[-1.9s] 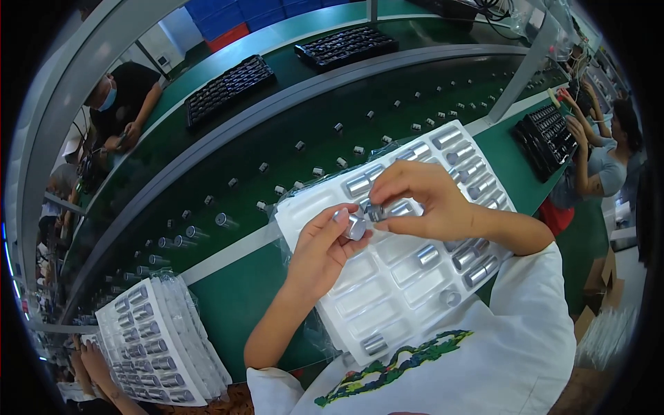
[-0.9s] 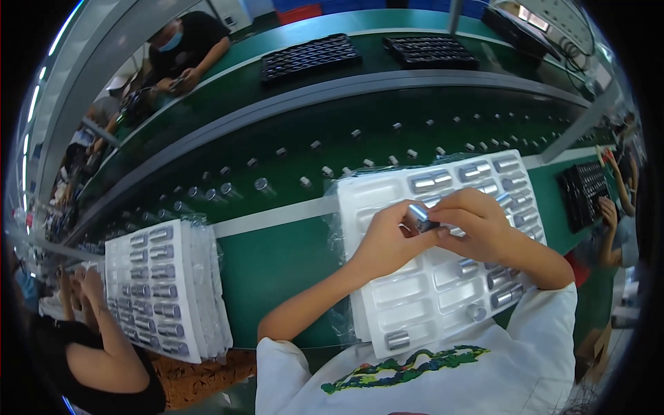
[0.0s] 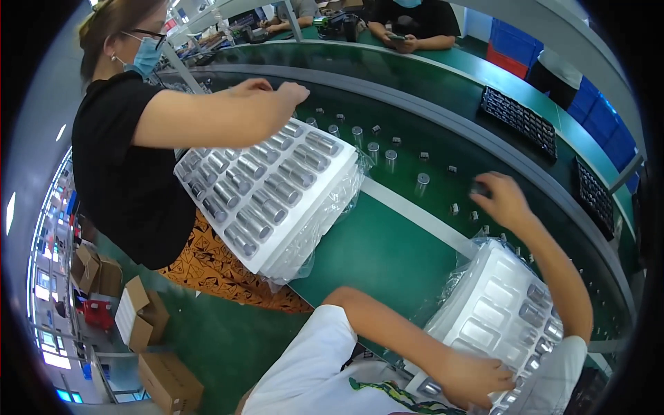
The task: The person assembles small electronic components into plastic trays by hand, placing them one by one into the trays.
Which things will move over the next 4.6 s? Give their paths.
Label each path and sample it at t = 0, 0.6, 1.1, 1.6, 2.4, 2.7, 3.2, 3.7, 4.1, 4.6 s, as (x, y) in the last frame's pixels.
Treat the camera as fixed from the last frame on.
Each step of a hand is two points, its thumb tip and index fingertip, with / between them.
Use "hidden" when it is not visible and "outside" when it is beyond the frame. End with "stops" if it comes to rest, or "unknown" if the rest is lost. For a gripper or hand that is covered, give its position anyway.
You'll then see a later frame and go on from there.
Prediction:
silver cylindrical shell: (479, 190) (443, 187) stops
silver cylindrical shell: hidden hidden hidden (499, 391) (527, 257) (528, 257) (531, 265) (533, 269) (533, 264) (534, 269)
grey plug insert: hidden hidden (479, 193) (559, 238) (557, 281) (559, 284) (550, 286) (549, 285) (548, 284) hidden
left hand: (473, 408)/(493, 404) (448, 402)/(452, 397) (451, 403)/(465, 409) (487, 396)/(503, 396) (535, 257)/(546, 239) (534, 257)/(543, 240) (538, 272)/(548, 252) (537, 272)/(545, 255) (541, 279)/(551, 253) (544, 283)/(546, 271)
right hand: (478, 199)/(479, 184) (451, 220)/(455, 209) (476, 206)/(482, 196) (562, 244)/(550, 233) (548, 298)/(562, 276) (551, 297)/(569, 279) (542, 301)/(558, 286) (539, 301)/(554, 284) (539, 298)/(556, 282) (533, 286)/(542, 269)

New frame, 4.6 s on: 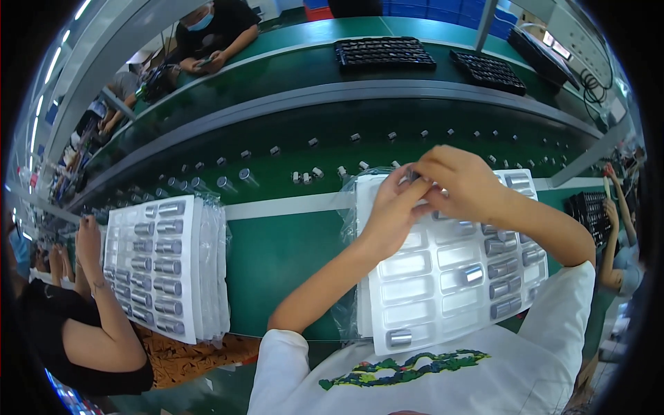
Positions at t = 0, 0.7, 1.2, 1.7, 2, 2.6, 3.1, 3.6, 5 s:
silver cylindrical shell: (413, 174) (265, 185) (246, 191) stops
silver cylindrical shell: (472, 274) hidden hidden (426, 202) (426, 194) (431, 210) (449, 204) (429, 183) (334, 163)
grey plug insert: hidden hidden (286, 103) (483, 177) (460, 186) (457, 214) (453, 209) hidden hidden
left hand: (430, 181)/(429, 166) (468, 329)/(480, 314) (460, 279)/(471, 268) (420, 192)/(427, 180) (423, 194)/(428, 175) (430, 219)/(435, 194) (458, 214)/(457, 191) (458, 195)/(447, 175) (386, 350)/(392, 332)
right hand: (424, 190)/(417, 170) (280, 184)/(282, 173) (283, 114)/(282, 112) (494, 168)/(475, 161) (469, 189)/(455, 176) (465, 236)/(465, 209) (460, 221)/(460, 197) (446, 191)/(438, 170) (465, 147)/(451, 144)

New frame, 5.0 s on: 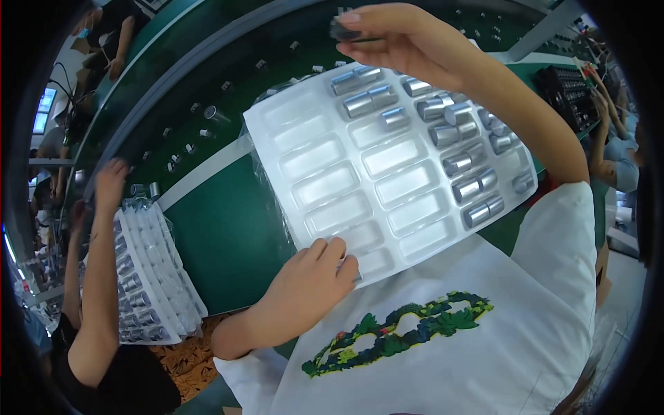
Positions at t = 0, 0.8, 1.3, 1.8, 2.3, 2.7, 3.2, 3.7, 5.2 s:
silver cylindrical shell: (354, 275) (320, 95) (319, 94) (336, 90) (334, 104) (333, 111) (258, 69) (212, 122) (194, 107)
grey plug insert: (344, 28) (380, 59) (356, 80) (363, 93) (356, 110) hidden hidden hidden hidden
left hand: (350, 291)/(349, 269) (298, 100)/(322, 77) (302, 97)/(301, 77) (338, 119)/(317, 80) (321, 112)/(313, 92) (374, 130)/(363, 84) (438, 214)/(422, 142) (384, 135)/(383, 115) (322, 95)/(314, 76)
right hand: (351, 22)/(337, 28) (383, 86)/(366, 44) (366, 104)/(360, 70) (372, 121)/(362, 76) (367, 129)/(356, 79) (373, 145)/(349, 114) (277, 72)/(259, 54) (224, 128)/(219, 111) (375, 113)/(373, 77)

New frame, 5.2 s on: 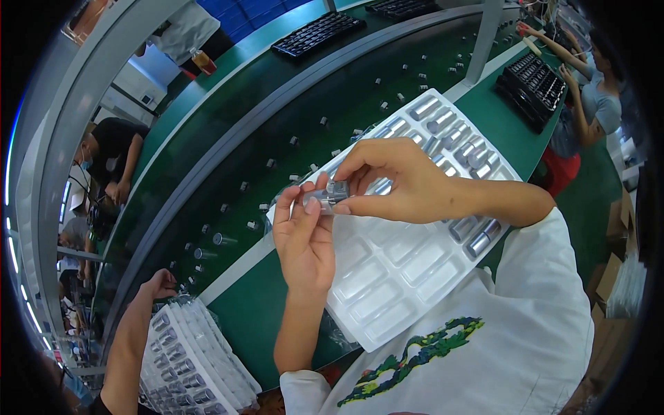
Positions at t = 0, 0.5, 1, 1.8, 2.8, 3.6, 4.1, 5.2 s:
silver cylindrical shell: (316, 200) (315, 209) (315, 217) (306, 214) (301, 210) (204, 251) (200, 265) (200, 265)
grey plug insert: (337, 191) (338, 198) (342, 207) (353, 204) hidden hidden hidden hidden
grey plug insert: hidden hidden hidden hidden hidden hidden (205, 242) (377, 99)
left hand: (309, 203)/(299, 188) (322, 221)/(293, 213) (327, 231)/(295, 219) (334, 206)/(304, 167) (342, 190)/(349, 196) (459, 287)/(465, 244) (436, 293)/(448, 253) (390, 167)/(376, 155)
right hand: (350, 209)/(340, 181) (352, 210)/(340, 184) (358, 222)/(338, 196) (362, 216)/(344, 196) (346, 208)/(325, 190) (218, 256)/(211, 243) (213, 246)/(209, 240) (386, 92)/(375, 101)

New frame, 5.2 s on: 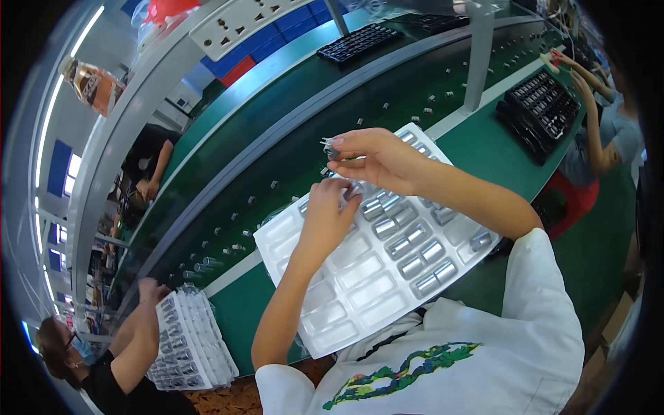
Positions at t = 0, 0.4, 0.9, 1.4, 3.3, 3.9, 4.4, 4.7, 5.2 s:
silver cylindrical shell: (348, 193) (301, 230) (314, 229) (331, 233) hidden (240, 229) stops
grey plug insert: (331, 146) (305, 212) (292, 220) (302, 233) hidden hidden hidden hidden hidden
silver cylindrical shell: hidden hidden hidden hidden (344, 207) (332, 205) (317, 204) (321, 200) (318, 195)
grey plug insert: hidden hidden hidden hidden (234, 224) (321, 181) (323, 195) (321, 196) hidden
left hand: (358, 200)/(349, 189) (262, 230)/(277, 213) (278, 234)/(274, 208) (292, 242)/(291, 217) (394, 306)/(404, 269) (335, 212)/(330, 201) (314, 209)/(312, 194) (318, 203)/(316, 187) (325, 197)/(323, 182)
right hand: (338, 140)/(332, 147) (316, 226)/(298, 203) (306, 235)/(292, 208) (318, 244)/(299, 225) (243, 233)/(239, 223) (329, 188)/(314, 172) (337, 204)/(316, 188) (334, 202)/(310, 177) (330, 202)/(308, 191)

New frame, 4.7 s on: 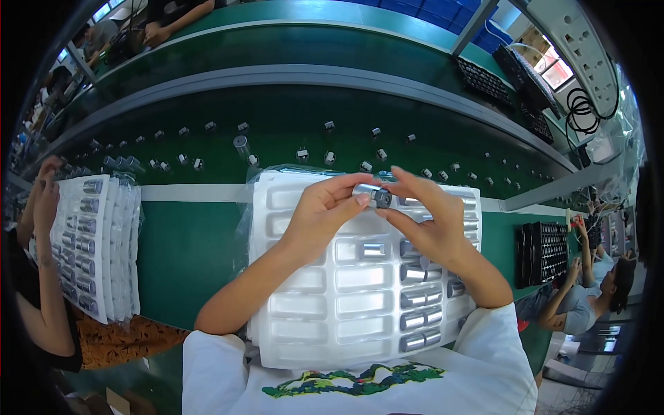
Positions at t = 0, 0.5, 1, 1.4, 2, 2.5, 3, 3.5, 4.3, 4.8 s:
silver cylindrical shell: (365, 195) (365, 191) (297, 130) (269, 134) (221, 143) stops
silver cylindrical shell: hidden hidden hidden hidden (360, 188) (358, 184) (359, 188) (351, 189) (270, 124) hidden
grey plug insert: hidden hidden hidden hidden (312, 83) (400, 163) (374, 188) hidden hidden hidden
left hand: (368, 200)/(372, 178) (385, 202)/(384, 180) (363, 198)/(362, 170) (360, 200)/(370, 183) (370, 204)/(368, 174) (347, 179)/(361, 163) (348, 183)/(358, 177) (377, 204)/(380, 193) (395, 261)/(401, 242) (377, 251)/(382, 233)
right hand: (387, 213)/(392, 172) (381, 208)/(375, 183) (299, 134)/(306, 118) (241, 152)/(248, 133) (315, 87)/(310, 82) (403, 181)/(398, 142) (386, 205)/(376, 170) (367, 217)/(353, 193) (265, 145)/(265, 130) (238, 142)/(231, 129)

